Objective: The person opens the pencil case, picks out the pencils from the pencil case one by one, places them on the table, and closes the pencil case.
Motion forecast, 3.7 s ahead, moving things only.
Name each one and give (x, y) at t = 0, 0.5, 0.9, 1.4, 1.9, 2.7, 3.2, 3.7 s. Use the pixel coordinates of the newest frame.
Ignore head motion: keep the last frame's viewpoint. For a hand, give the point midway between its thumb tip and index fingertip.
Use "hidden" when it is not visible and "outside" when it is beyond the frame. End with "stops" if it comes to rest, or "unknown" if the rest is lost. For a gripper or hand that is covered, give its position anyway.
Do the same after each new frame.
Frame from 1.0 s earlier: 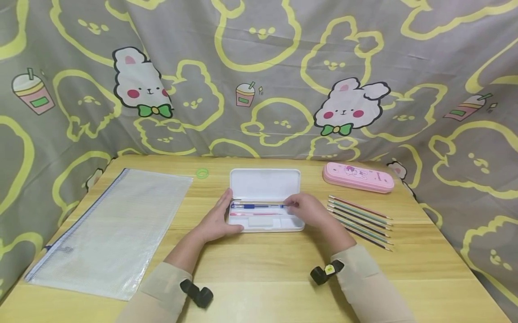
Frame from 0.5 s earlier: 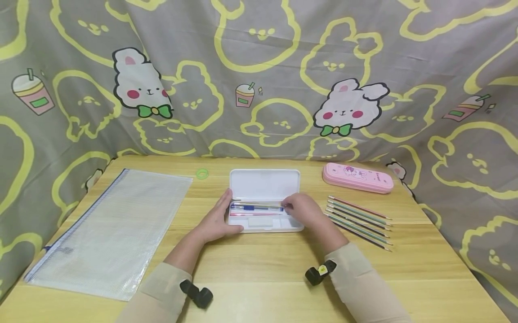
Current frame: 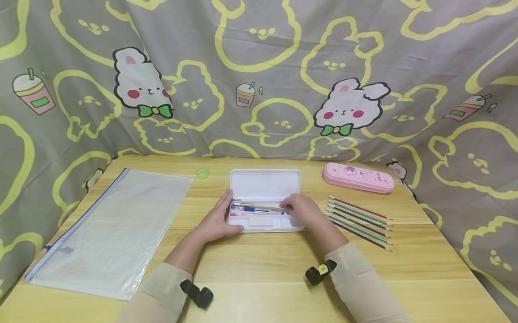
yellow striped pencil: (264, 206) (284, 201) (319, 209) (348, 226) (352, 235) stops
right hand: (284, 209) (304, 206) (340, 217) (369, 238) (377, 249) (375, 245) (340, 206) (307, 176)

